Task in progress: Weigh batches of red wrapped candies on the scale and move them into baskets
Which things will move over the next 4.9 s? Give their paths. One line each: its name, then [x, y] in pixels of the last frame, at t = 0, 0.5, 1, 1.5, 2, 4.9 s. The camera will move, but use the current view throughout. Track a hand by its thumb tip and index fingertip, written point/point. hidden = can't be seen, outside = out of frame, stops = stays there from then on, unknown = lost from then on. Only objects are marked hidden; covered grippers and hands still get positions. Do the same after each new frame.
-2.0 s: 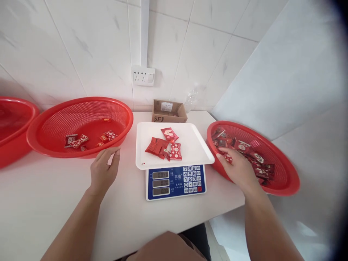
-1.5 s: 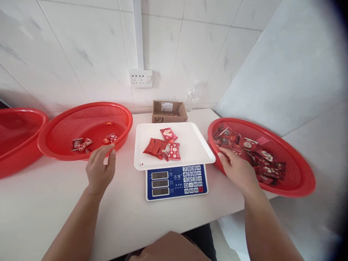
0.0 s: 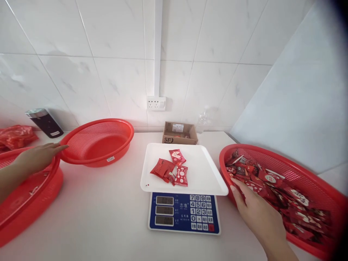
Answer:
plain dark red candy packet: [162, 169] [162, 169] [166, 169] [170, 170] [126, 133] [109, 142]
right hand: [234, 187]/[232, 181] [234, 186]/[232, 181] [234, 186]/[232, 181] [236, 187]/[232, 180] [235, 187]/[232, 180] [225, 161]/[226, 159]

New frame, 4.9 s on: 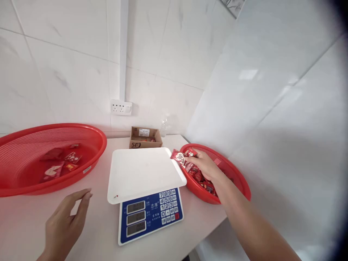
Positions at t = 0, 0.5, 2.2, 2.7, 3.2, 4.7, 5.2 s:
dark red candy packet with white emblem: [179, 157] [135, 170] stops
dark red candy packet with white emblem: [188, 161] [152, 164] [140, 180] stops
red packet with gold 88: hidden hidden hidden hidden [192, 150] [152, 178] [152, 178]
right hand: [183, 158]/[184, 157] [147, 162]/[150, 160] [186, 168]/[185, 167] [192, 161]/[193, 161] [191, 157]/[187, 154] unknown

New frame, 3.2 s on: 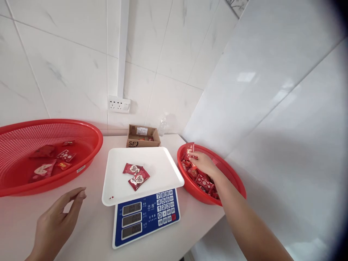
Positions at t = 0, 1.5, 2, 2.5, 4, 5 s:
red packet with gold 88: [190, 150] [149, 179] stops
long pink and white candy packet: hidden hidden hidden [198, 161] [146, 166] [148, 167]

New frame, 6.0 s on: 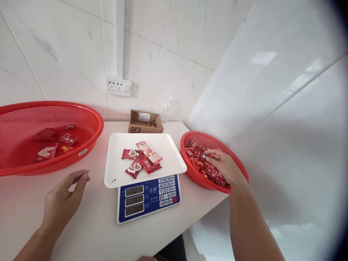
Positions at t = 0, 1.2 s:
small dark wrapped candy: [204, 156] [144, 154]
right hand: [207, 158]/[204, 154] [197, 168]/[196, 171]

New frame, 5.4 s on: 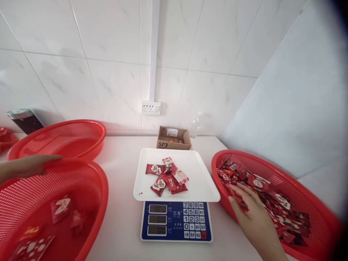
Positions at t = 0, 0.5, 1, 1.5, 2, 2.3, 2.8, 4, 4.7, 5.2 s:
red plastic basket: [61, 142] [71, 150] [86, 150] [101, 151] stops
dark red candy packet with white emblem: [159, 185] [159, 185] [159, 185] [159, 185] [162, 186] [143, 179] [110, 166] hidden hidden hidden
red packet with gold 88: [176, 185] [176, 185] [176, 185] [176, 185] [176, 185] [176, 185] [176, 185] [176, 185] [176, 185] [183, 172]
long pink and white candy packet: [176, 170] [176, 170] [176, 170] [176, 170] [176, 170] [176, 170] [176, 170] [143, 146] [116, 157] [116, 157]

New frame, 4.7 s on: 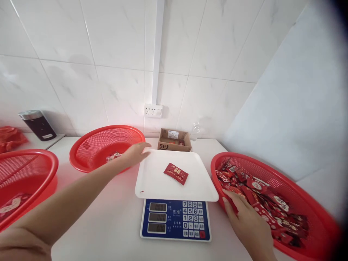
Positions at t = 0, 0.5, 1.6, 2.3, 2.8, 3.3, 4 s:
red packet with gold 88: [176, 173] [183, 171] [119, 157] stops
small orange-red candy: hidden hidden hidden [242, 181] [174, 167] [146, 173] [146, 173]
small maroon candy: hidden hidden hidden hidden [181, 178] [158, 173] [158, 173]
large bright red candy packet: hidden hidden hidden [246, 181] [184, 165] [178, 169] [167, 181]
left hand: [150, 152]/[151, 147] [175, 175]/[184, 170] unknown
right hand: [226, 198]/[224, 191] [226, 199]/[224, 191] [228, 195]/[221, 184] [242, 186]/[235, 178] [177, 170]/[177, 158] [181, 168]/[179, 158] [176, 173]/[169, 170]

